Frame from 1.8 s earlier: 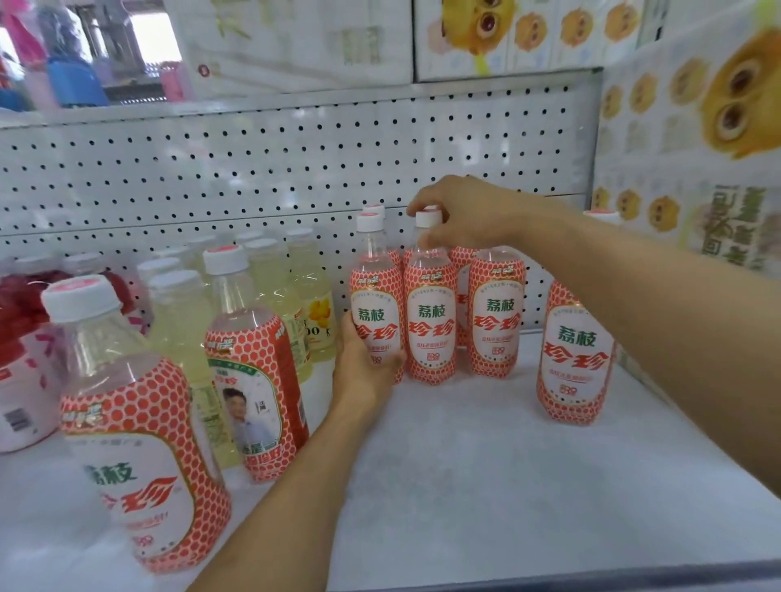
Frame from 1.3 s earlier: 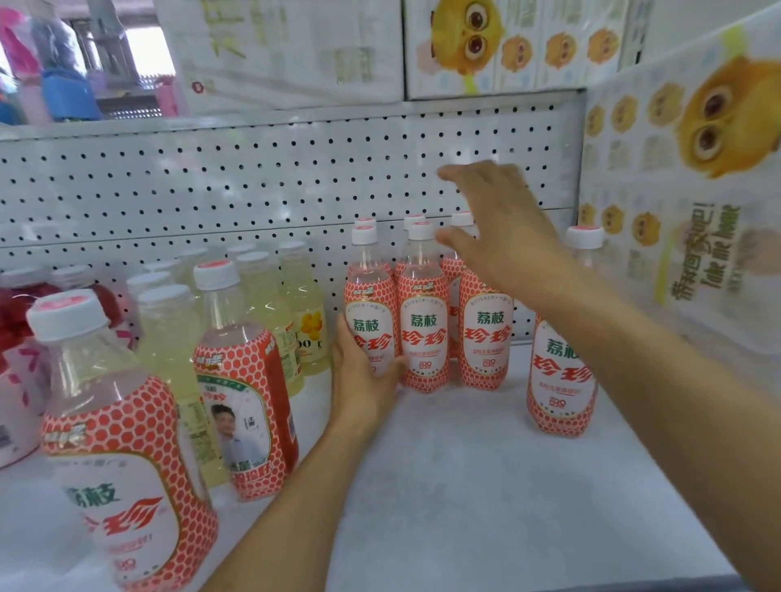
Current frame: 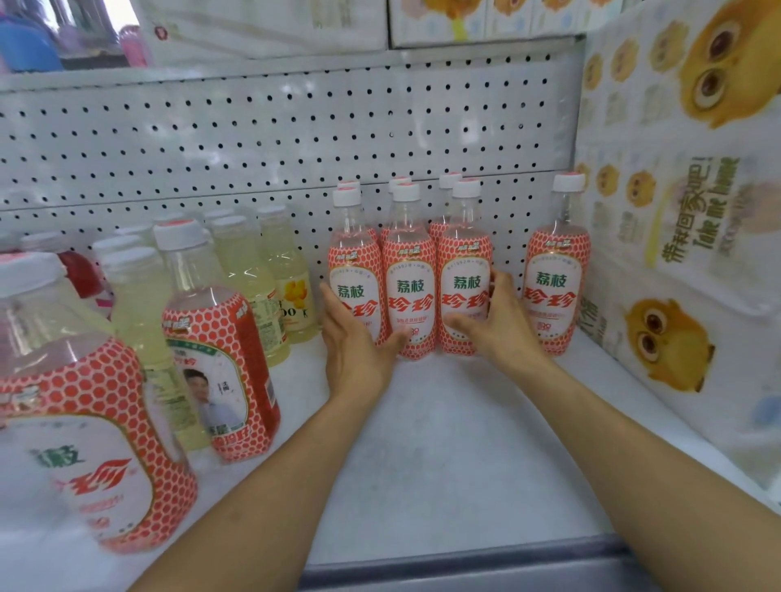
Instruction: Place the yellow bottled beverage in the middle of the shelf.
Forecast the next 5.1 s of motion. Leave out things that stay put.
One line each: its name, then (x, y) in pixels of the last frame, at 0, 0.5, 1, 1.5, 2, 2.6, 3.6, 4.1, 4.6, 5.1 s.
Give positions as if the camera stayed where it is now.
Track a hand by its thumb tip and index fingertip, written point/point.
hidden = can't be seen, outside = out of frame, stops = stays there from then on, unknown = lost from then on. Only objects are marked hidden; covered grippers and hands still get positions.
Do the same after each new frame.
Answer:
red-patterned lychee soda bottle: (356, 275) (346, 253) stops
red-patterned lychee soda bottle: (465, 275) (460, 252) stops
red-patterned lychee soda bottle: (555, 269) (556, 267) (504, 302) (480, 307) (481, 306) (486, 298) (492, 298) stops
red-patterned lychee soda bottle: (217, 348) (217, 348) (217, 348) (241, 369) (365, 329) (406, 303) (415, 304) stops
red-patterned lychee soda bottle: (85, 421) (85, 421) (85, 421) (85, 421) (85, 421) (85, 421) (85, 421) (85, 421) (241, 377) (345, 305)
left hand: (412, 325)/(315, 279) (413, 315)/(362, 249) (380, 368)/(353, 319) (216, 260)/(169, 225) (396, 243)/(341, 220) (439, 366)/(399, 305) (453, 380)/(403, 316) (201, 458)/(60, 395) (299, 453)/(231, 393) (384, 364)/(325, 318)
right hand: (444, 315)/(475, 279) (520, 286)/(585, 246) (468, 337)/(493, 296) (449, 343)/(477, 302) (449, 339)/(485, 298) (451, 359)/(490, 306) (465, 357)/(496, 305) (477, 329)/(539, 272) (473, 360)/(521, 307) (460, 368)/(497, 326)

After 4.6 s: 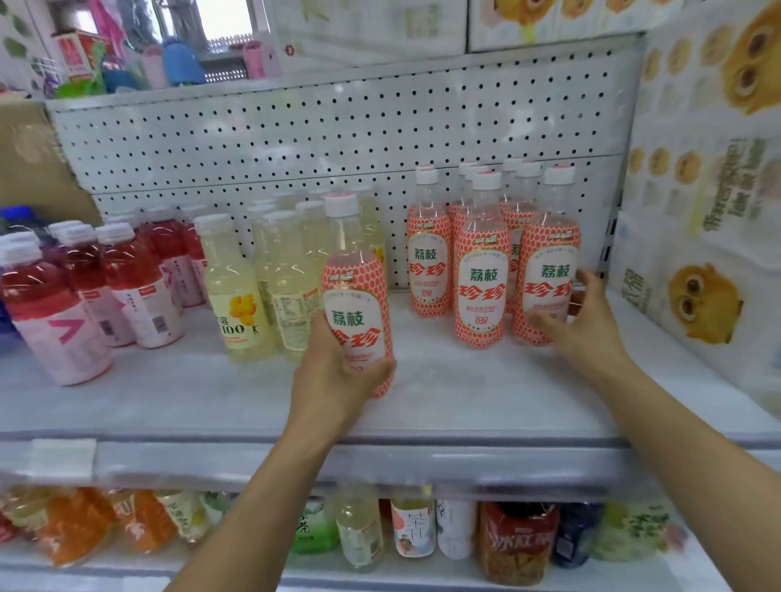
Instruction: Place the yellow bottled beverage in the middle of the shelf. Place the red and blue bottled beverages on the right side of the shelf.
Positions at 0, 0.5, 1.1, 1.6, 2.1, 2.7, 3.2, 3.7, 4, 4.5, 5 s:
red-patterned lychee soda bottle: (355, 303) (423, 263) (431, 261) (412, 270) stops
yellow C100 drink bottle: (234, 290) (234, 290) (234, 290) (234, 290) (216, 286) (132, 326) (116, 332) stops
yellow C100 drink bottle: (293, 287) (293, 287) (293, 287) (293, 287) (300, 291) (205, 312) (185, 316) stops
yellow C100 drink bottle: hidden (259, 228) (259, 228) (259, 228) (259, 228) (119, 232) (95, 247) stops
yellow C100 drink bottle: (317, 244) (317, 244) (317, 244) (317, 244) (317, 244) (214, 229) (196, 228) (175, 228) (160, 227) stops
yellow C100 drink bottle: hidden hidden hidden hidden hidden (250, 255) (250, 255) (257, 256) (220, 260) (195, 245) (195, 245)
yellow C100 drink bottle: (349, 254) (349, 254) (349, 254) (349, 254) (349, 254) (349, 254) (349, 254) (341, 260) (352, 269) (363, 276) (363, 276)
yellow C100 drink bottle: hidden hidden hidden hidden hidden (242, 198) (242, 198) (242, 198) (242, 198) (242, 198) (252, 243)
left hand: (393, 362)/(345, 316) (452, 312)/(405, 274) (462, 307)/(406, 279) (325, 322)/(264, 270) (236, 275)/(257, 257) (129, 322)/(136, 262) (98, 191)/(64, 130) (290, 226)/(295, 217) (238, 231)/(252, 227) (263, 198)/(276, 178) (288, 204)/(254, 199)
right hand: (526, 312)/(571, 271) (515, 319)/(549, 287) (512, 316)/(549, 282) (407, 295)/(434, 234) (270, 317)/(329, 247) (156, 350)/(213, 263) (249, 204)/(268, 188) (320, 215)/(331, 191) (332, 226)/(333, 209) (300, 182)/(322, 178) (315, 207)/(324, 195)

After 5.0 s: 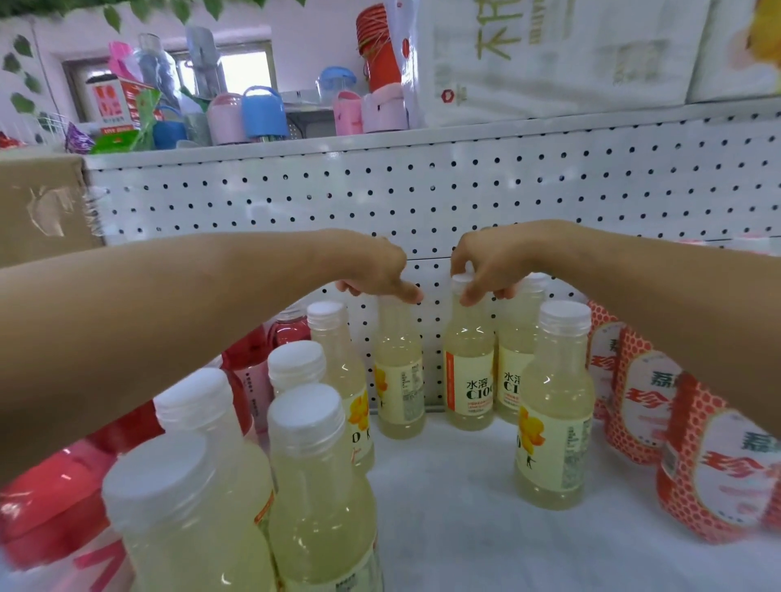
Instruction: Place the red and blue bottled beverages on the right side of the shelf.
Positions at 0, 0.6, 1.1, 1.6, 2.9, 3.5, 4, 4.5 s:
yellow C100 drink bottle: (323, 513) (323, 513) (323, 513) (323, 513) (323, 513) (323, 513) (389, 496) (480, 531)
yellow C100 drink bottle: (554, 409) (554, 409) (554, 409) (550, 404) (447, 375) (558, 456) (560, 468) (576, 480)
yellow C100 drink bottle: (398, 364) (397, 358) (398, 359) (417, 390) stops
yellow C100 drink bottle: (469, 356) (449, 355) (449, 358) (459, 299) stops
left hand: (418, 295)/(369, 287) (410, 309)/(394, 298) (420, 294)/(402, 262) (532, 337)/(487, 275) (486, 444)/(425, 377) (537, 562)/(512, 462) (425, 415)/(363, 354) (628, 529)/(520, 410)
right hand: (460, 298)/(460, 280) (433, 299)/(443, 288) (429, 279)/(443, 255) (527, 351)/(525, 318) (480, 344)/(491, 313) (529, 460)/(534, 399) (535, 469)/(546, 407) (558, 488)/(562, 414)

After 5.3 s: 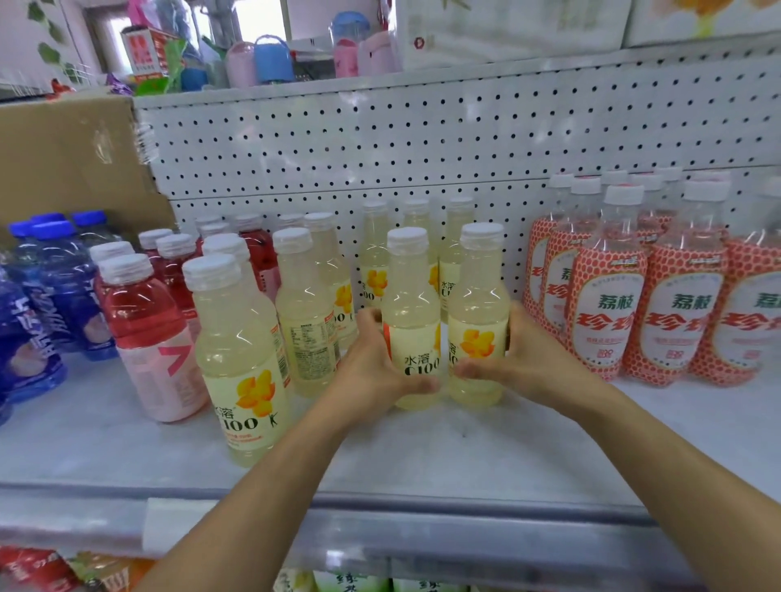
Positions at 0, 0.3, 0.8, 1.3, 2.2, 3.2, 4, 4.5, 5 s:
yellow C100 drink bottle: (240, 364) (240, 364) (240, 364) (240, 364) (240, 364) (240, 364) (250, 361) (393, 318) (401, 305)
yellow C100 drink bottle: (411, 320) (419, 291) (421, 278) stops
yellow C100 drink bottle: (305, 315) (305, 315) (305, 315) (305, 315) (458, 315) (478, 309) (464, 332) (476, 320) (474, 307)
yellow C100 drink bottle: (332, 281) (332, 281) (332, 281) (332, 281) (323, 280) (373, 274) (360, 281) stops
yellow C100 drink bottle: (478, 317) (464, 285) (451, 265) (454, 232) stops
left hand: (443, 385)/(392, 315) (439, 351)/(412, 309) (436, 329)/(409, 294) (424, 331)/(407, 288) (368, 326)/(301, 299) (400, 316)/(360, 284) (299, 422)/(240, 373) (423, 382)/(388, 326) (431, 363)/(404, 314)
right hand: (449, 371)/(460, 309) (450, 337)/(462, 300) (446, 324)/(465, 296) (445, 276)/(459, 240) (429, 333)/(463, 284) (445, 355)/(478, 293) (450, 407)/(451, 334) (436, 379)/(476, 325) (455, 368)/(471, 324)

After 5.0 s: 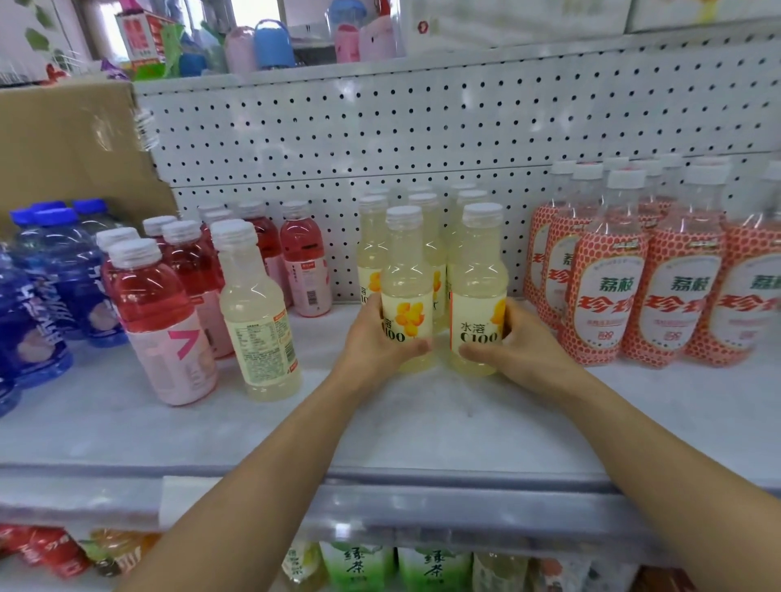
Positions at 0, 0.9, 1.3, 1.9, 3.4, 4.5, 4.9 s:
yellow C100 drink bottle: (406, 290) (415, 276) stops
yellow C100 drink bottle: (256, 312) (268, 299) (340, 302) (358, 290) (270, 283) stops
yellow C100 drink bottle: (478, 290) (476, 286) (476, 288) (477, 287) (463, 288) stops
red drink bottle with pink label: (161, 323) (161, 323) (161, 323) (161, 323) (153, 323) (59, 343) (59, 343)
red drink bottle with pink label: (192, 272) (192, 272) (192, 272) (192, 272) (188, 285) (128, 312) (128, 312)
red drink bottle with pink label: (116, 250) (116, 250) (116, 250) (116, 250) (97, 292) (66, 265) (66, 265)
red drink bottle with pink label: (195, 281) (195, 281) (195, 281) (195, 281) (151, 253) (136, 237) (136, 237)
red drink bottle with pink label: hidden hidden hidden hidden (67, 234) (67, 234) (116, 243)
red drink bottle with pink label: (304, 260) (304, 260) (304, 260) (304, 260) (304, 260) (264, 257) (243, 248)
left hand: (436, 347)/(409, 299) (330, 323)/(248, 290) (347, 349)/(334, 301) (399, 350)/(362, 304) (106, 350)/(81, 258) (185, 212)/(206, 193) (219, 234)/(249, 218)
right hand: (460, 351)/(474, 309) (450, 342)/(477, 306) (452, 341)/(481, 303) (455, 339)/(483, 304) (158, 360)/(212, 272) (274, 218)/(296, 205) (291, 216)/(280, 202)

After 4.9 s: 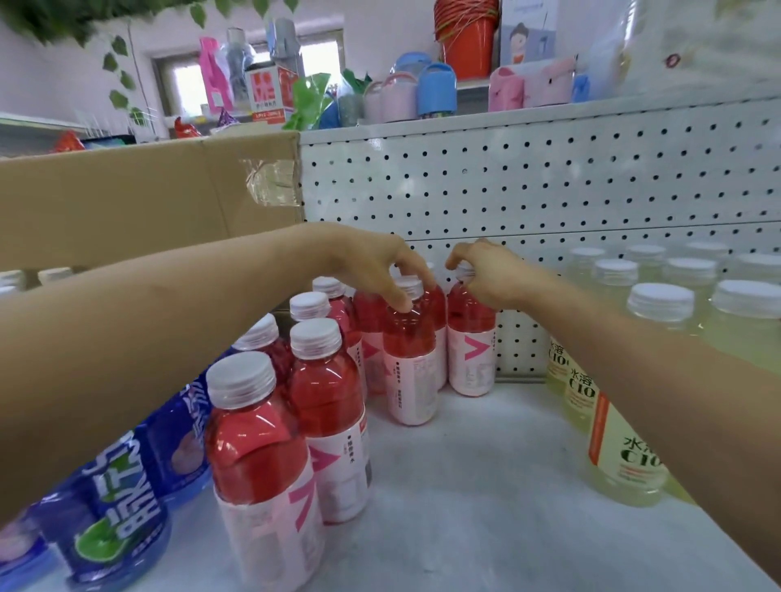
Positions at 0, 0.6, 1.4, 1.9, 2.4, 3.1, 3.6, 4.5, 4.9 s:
red drink bottle with pink label: (262, 476) (262, 476) (262, 476) (265, 486) (393, 503) (425, 384) (425, 366) (415, 364) (415, 364)
red drink bottle with pink label: (330, 421) (330, 421) (330, 421) (330, 421) (330, 421) (330, 421) (330, 421) (447, 409) (502, 396)
red drink bottle with pink label: (410, 354) (369, 361) (372, 380) (434, 418) (483, 402) (502, 386) (488, 366) (471, 351) (471, 351)
red drink bottle with pink label: (471, 332) (463, 306) stops
red drink bottle with pink label: (434, 320) (416, 331) (399, 372) (399, 372) (399, 372) hidden hidden hidden hidden
left hand: (411, 308)/(436, 286) (387, 313)/(395, 295) (362, 278)/(370, 256) (329, 399)/(298, 331) (454, 400)/(425, 373) (430, 354)/(448, 310) (425, 335)/(444, 281) (294, 298)/(269, 255) (349, 294)/(333, 275)
right hand: (475, 281)/(451, 263) (403, 281)/(402, 259) (367, 319)/(377, 275) (430, 337)/(434, 284) (473, 329)/(477, 276) (476, 358)/(495, 311) (468, 344)/(484, 299) (405, 440)/(438, 372) (455, 415)/(505, 365)

